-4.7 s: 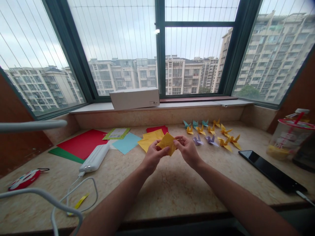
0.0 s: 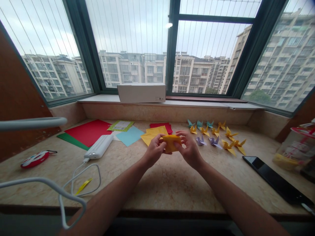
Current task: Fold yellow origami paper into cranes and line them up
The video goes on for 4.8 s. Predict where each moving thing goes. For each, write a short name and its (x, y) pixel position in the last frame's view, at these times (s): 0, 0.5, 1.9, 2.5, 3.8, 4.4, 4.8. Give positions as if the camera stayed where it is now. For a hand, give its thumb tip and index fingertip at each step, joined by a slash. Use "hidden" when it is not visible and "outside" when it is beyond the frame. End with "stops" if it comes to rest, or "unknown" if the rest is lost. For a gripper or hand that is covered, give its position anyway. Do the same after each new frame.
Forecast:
partly folded yellow origami paper: (170, 143) (172, 144) (171, 137) (172, 138) (172, 142) (170, 142) (171, 147)
left hand: (169, 142)/(168, 139) (167, 136)/(168, 142) (167, 136)/(167, 137) (171, 139)/(170, 142) (173, 142)/(170, 147) (170, 140)/(169, 144) (173, 143)/(170, 149)
right hand: (176, 143)/(176, 137) (178, 143)/(173, 144) (175, 144)/(173, 142) (176, 140)/(178, 133) (176, 141)/(175, 141) (173, 142)/(170, 139) (172, 142)/(171, 144)

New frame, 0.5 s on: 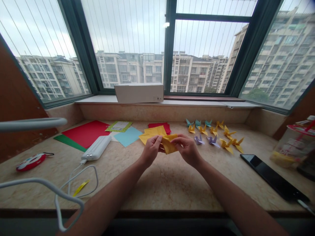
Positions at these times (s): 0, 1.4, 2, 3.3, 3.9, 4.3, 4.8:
partly folded yellow origami paper: (169, 144) (169, 136) (169, 138) (169, 142) (167, 142) (168, 147) (169, 150)
left hand: (164, 136)/(166, 142) (164, 136)/(165, 137) (169, 139)/(168, 142) (170, 142)/(168, 147) (167, 140)/(167, 144) (170, 143)/(168, 149) (170, 144)/(169, 154)
right hand: (176, 143)/(170, 144) (173, 144)/(170, 142) (173, 140)/(176, 133) (173, 141)/(173, 141) (170, 142)/(168, 139) (170, 142)/(169, 144) (170, 142)/(171, 147)

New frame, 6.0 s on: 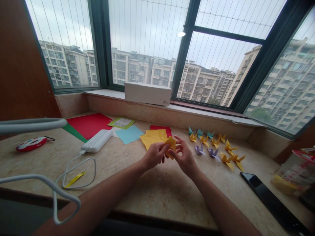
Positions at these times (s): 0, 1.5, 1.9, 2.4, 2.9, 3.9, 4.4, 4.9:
left hand: (171, 145)/(170, 153) (167, 139)/(172, 146) (168, 140)/(171, 147) (172, 146)/(172, 147) (170, 144)/(170, 143) (161, 134)/(163, 135) (166, 140)/(166, 140) (164, 138)/(164, 136)
right hand: (169, 150)/(173, 137) (173, 149)/(173, 150) (176, 147)/(175, 149) (173, 149)/(174, 148) (184, 142)/(185, 141) (175, 148)/(173, 145) (179, 143)/(176, 142) (180, 142)/(180, 137)

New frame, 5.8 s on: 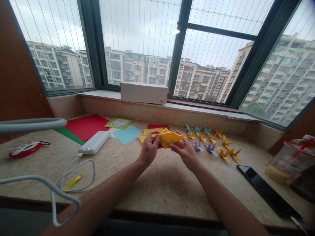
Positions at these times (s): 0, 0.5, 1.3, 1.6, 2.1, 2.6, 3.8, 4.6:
partly folded yellow origami paper: (170, 138) (173, 138) (170, 142) (175, 139) (163, 141) (167, 137) (168, 138) (175, 142)
left hand: (162, 136)/(159, 133) (167, 138)/(166, 134) (168, 140)/(167, 143) (168, 139)/(167, 143) (161, 136)/(164, 138) (167, 140)/(169, 139) (168, 141)/(170, 141) (173, 145)/(173, 145)
right hand: (172, 145)/(174, 132) (181, 136)/(176, 136) (177, 139)/(173, 136) (184, 136)/(181, 136) (170, 152)/(165, 147) (169, 148)/(167, 141) (173, 146)/(170, 146) (174, 143)/(176, 136)

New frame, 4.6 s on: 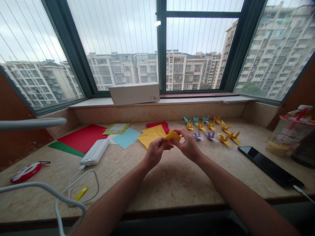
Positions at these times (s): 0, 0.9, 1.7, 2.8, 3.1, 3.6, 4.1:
partly folded yellow origami paper: (172, 137) (172, 139) (172, 140) (170, 135) (166, 133) (166, 133) (167, 136)
left hand: (170, 141)/(171, 141) (167, 138)/(168, 135) (168, 141)/(167, 149) (171, 140)/(172, 146) (164, 136)/(166, 147) (165, 137)/(167, 146) (164, 136)/(168, 144)
right hand: (172, 139)/(173, 132) (177, 135)/(173, 136) (171, 140)/(171, 134) (171, 139)/(173, 139) (172, 142)/(164, 137) (171, 138)/(171, 133) (171, 139)/(172, 135)

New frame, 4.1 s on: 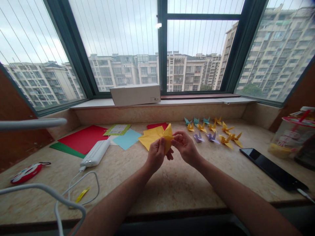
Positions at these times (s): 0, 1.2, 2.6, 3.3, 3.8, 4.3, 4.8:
partly folded yellow origami paper: (168, 138) (165, 140) (171, 138) (174, 139) (173, 142) (175, 142) (171, 139)
left hand: (165, 138)/(169, 145) (161, 136)/(166, 148) (170, 143)/(170, 144) (171, 149)/(173, 143) (170, 142)/(174, 142) (173, 142)/(174, 145) (169, 139)/(170, 144)
right hand: (172, 141)/(174, 137) (172, 148)/(165, 148) (179, 136)/(179, 136) (176, 135)/(178, 132) (177, 137)/(177, 136) (179, 136)/(178, 134) (183, 130)/(176, 128)

